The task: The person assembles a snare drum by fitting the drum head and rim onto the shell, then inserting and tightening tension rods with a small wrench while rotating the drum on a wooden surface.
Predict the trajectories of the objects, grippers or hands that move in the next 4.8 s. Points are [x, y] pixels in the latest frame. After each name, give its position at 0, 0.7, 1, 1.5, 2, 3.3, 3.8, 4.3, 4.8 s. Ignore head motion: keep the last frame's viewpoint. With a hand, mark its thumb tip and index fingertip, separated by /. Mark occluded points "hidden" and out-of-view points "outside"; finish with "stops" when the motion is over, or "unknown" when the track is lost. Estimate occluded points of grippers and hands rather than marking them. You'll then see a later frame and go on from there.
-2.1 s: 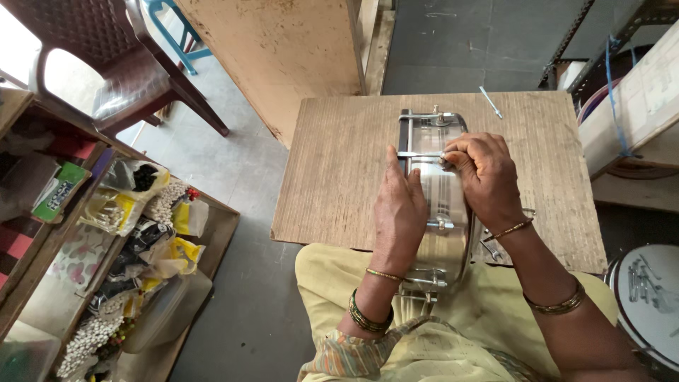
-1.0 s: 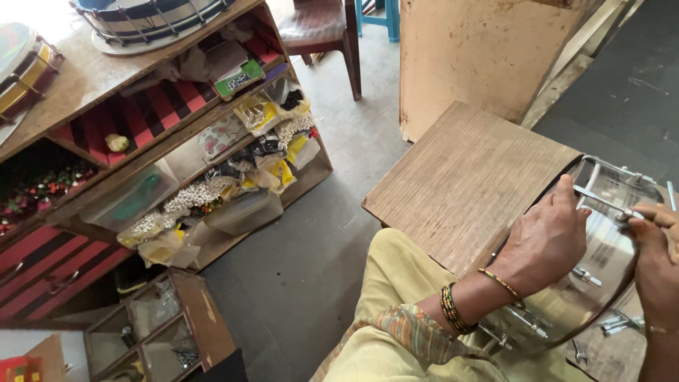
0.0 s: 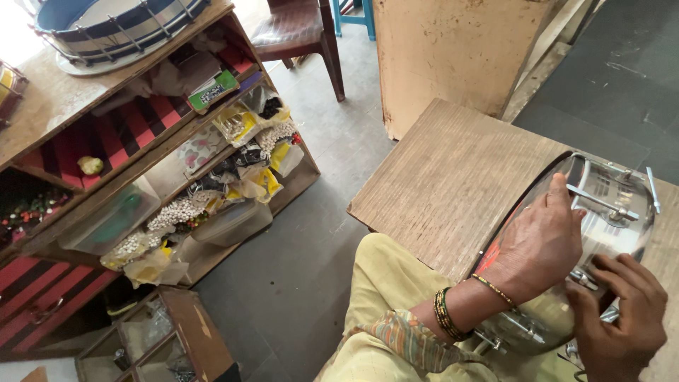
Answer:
steel snare drum: [564, 253] [570, 255] [571, 257] [566, 262] [556, 259] [542, 263] stops
metal tension rod: [601, 201] [601, 201] [601, 201] [601, 201] [601, 201] [567, 212] [581, 215] [593, 216] [600, 221]
left hand: [582, 213]/[554, 174] [588, 219]/[563, 178] [587, 219]/[563, 177] [585, 217]/[562, 177] [568, 217]/[547, 187] [535, 230]/[517, 191] [539, 232]/[521, 192] [542, 233]/[524, 192] [548, 234]/[528, 193]
right hand: [576, 289]/[594, 284] [583, 291]/[596, 291] [589, 291]/[593, 297] [589, 288]/[599, 284] [578, 282]/[577, 283] [579, 228]/[588, 226] [581, 232]/[593, 226] [577, 235]/[593, 227] [589, 234]/[597, 231]

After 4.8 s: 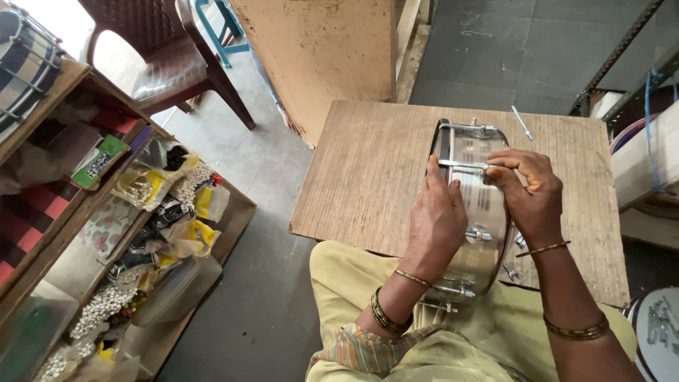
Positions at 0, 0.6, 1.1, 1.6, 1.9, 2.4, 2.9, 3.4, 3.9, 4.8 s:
steel snare drum: [467, 210] [460, 232] [473, 241] [459, 233] [463, 200] [473, 209] [475, 198] [473, 194] [477, 189] [463, 194]
metal tension rod: [465, 164] [511, 185] [511, 185] [511, 185] [511, 185] [511, 185] [511, 185] [497, 204] [497, 213] [461, 230]
metal tension rod: hidden [547, 228] [547, 228] [547, 228] [547, 228] [547, 228] [547, 228] [547, 228] [547, 228] [532, 218]
left hand: [458, 183]/[430, 155] [455, 175]/[414, 147] [467, 175]/[451, 150] [456, 163]/[436, 153] [432, 166]/[430, 142] [439, 236]/[428, 204] [435, 214]/[425, 186] [437, 211]/[428, 182] [433, 205]/[421, 173] [427, 197]/[412, 178]
right hand: [487, 170]/[492, 164] [521, 219]/[494, 220] [494, 237]/[461, 239] [481, 243]/[434, 243] [486, 201]/[464, 205] [505, 184]/[486, 183] [558, 189]/[553, 179] [471, 236]/[482, 225] [468, 229]/[479, 219] [525, 222]/[531, 217]

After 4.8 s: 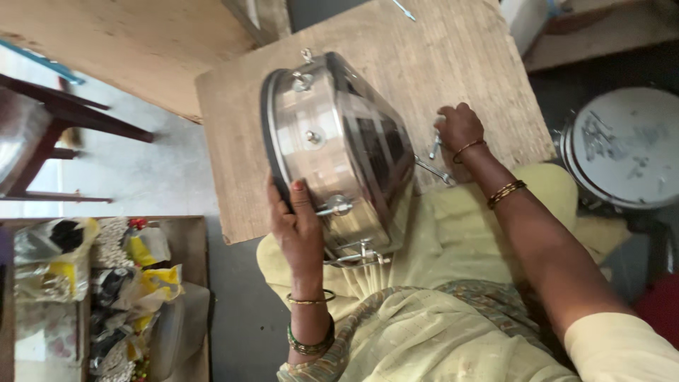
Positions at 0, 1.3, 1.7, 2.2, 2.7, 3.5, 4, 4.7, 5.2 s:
steel snare drum: [337, 157] [344, 172] [336, 180] [332, 180] [324, 184] [329, 180] [331, 182] stops
metal tension rod: [443, 119] [321, 133] [309, 135] [309, 131] [301, 137] [308, 147] [307, 148] [312, 137] [310, 145]
left hand: [299, 182]/[279, 165] [316, 174]/[292, 151] [313, 178]/[289, 154] [313, 179]/[285, 158] [312, 181]/[278, 161] [311, 182]/[278, 162] [316, 184]/[269, 158] [310, 168]/[273, 142] [302, 174]/[270, 149]
right hand: [438, 126]/[442, 118] [313, 125]/[315, 97] [293, 129]/[308, 109] [293, 120]/[304, 97] [275, 118]/[292, 110] [328, 138]/[333, 122] [330, 144]/[325, 127] [340, 132]/[342, 122] [351, 113]/[339, 100]

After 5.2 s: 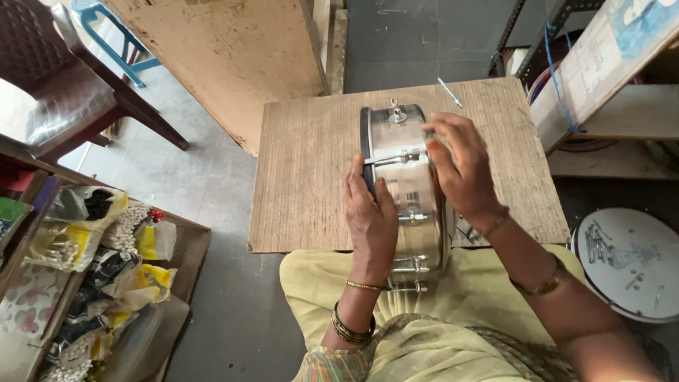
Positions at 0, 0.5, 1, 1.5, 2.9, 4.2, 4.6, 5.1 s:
right hand: [432, 141]/[424, 130] [428, 162]/[415, 150] [450, 155]/[431, 144] [440, 155]/[423, 144] [428, 160]/[411, 153] [411, 161]/[413, 153] stops

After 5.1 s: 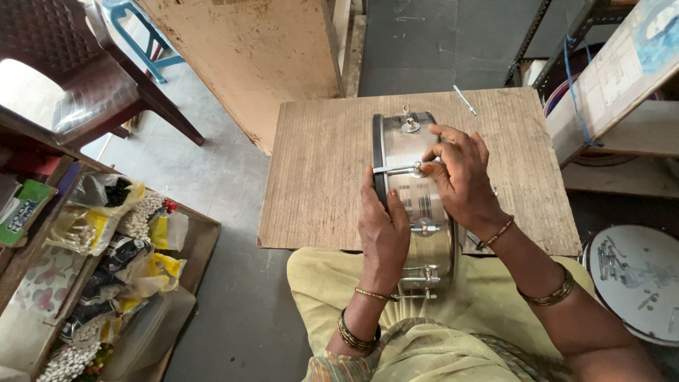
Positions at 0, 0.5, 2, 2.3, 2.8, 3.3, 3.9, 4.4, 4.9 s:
steel snare drum: [416, 199] [414, 204] [418, 211] [420, 219] [429, 207] [429, 214] [427, 210] [412, 181] [420, 176]
metal tension rod: [400, 168] [400, 170] [406, 194] [416, 208] [416, 208] [416, 208] hidden hidden hidden
left hand: [392, 192]/[369, 165] [393, 194]/[369, 167] [391, 157]/[378, 157] [401, 166]/[383, 149] [401, 161]/[381, 141] [405, 172]/[380, 141] [401, 223]/[379, 193] [378, 197]/[362, 172] [390, 186]/[375, 161]
right hand: [421, 167]/[427, 160] [424, 172]/[427, 164] [428, 187]/[428, 178] [451, 196]/[449, 182] [455, 241]/[448, 242] [442, 228]/[423, 233] [454, 204]/[431, 204] [448, 218]/[447, 224] [471, 218]/[476, 224]

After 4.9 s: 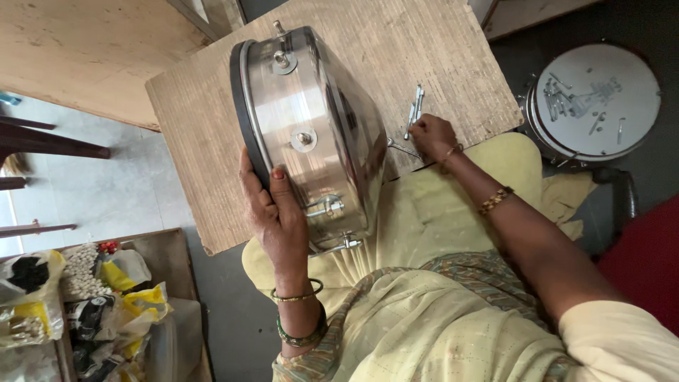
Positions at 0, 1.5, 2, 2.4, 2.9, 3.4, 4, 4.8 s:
steel snare drum: [308, 140] [313, 154] [309, 153] [310, 157] [313, 149] [314, 150] [321, 150] [314, 160]
metal tension rod: [418, 106] [302, 143] [280, 165] [313, 122] [349, 120] [351, 124] [306, 151] [306, 156]
left hand: [276, 170]/[248, 146] [299, 170]/[262, 145] [303, 165]/[263, 142] [308, 169]/[266, 146] [301, 166]/[267, 142] [305, 163]/[266, 137] [312, 159]/[273, 134] [302, 165]/[278, 152]
right hand: [409, 130]/[417, 132] [314, 130]/[306, 114] [290, 155]/[280, 141] [306, 83]/[311, 79] [380, 103]/[387, 101] [381, 115]/[384, 105] [347, 137]/[333, 117] [348, 139]/[349, 125]

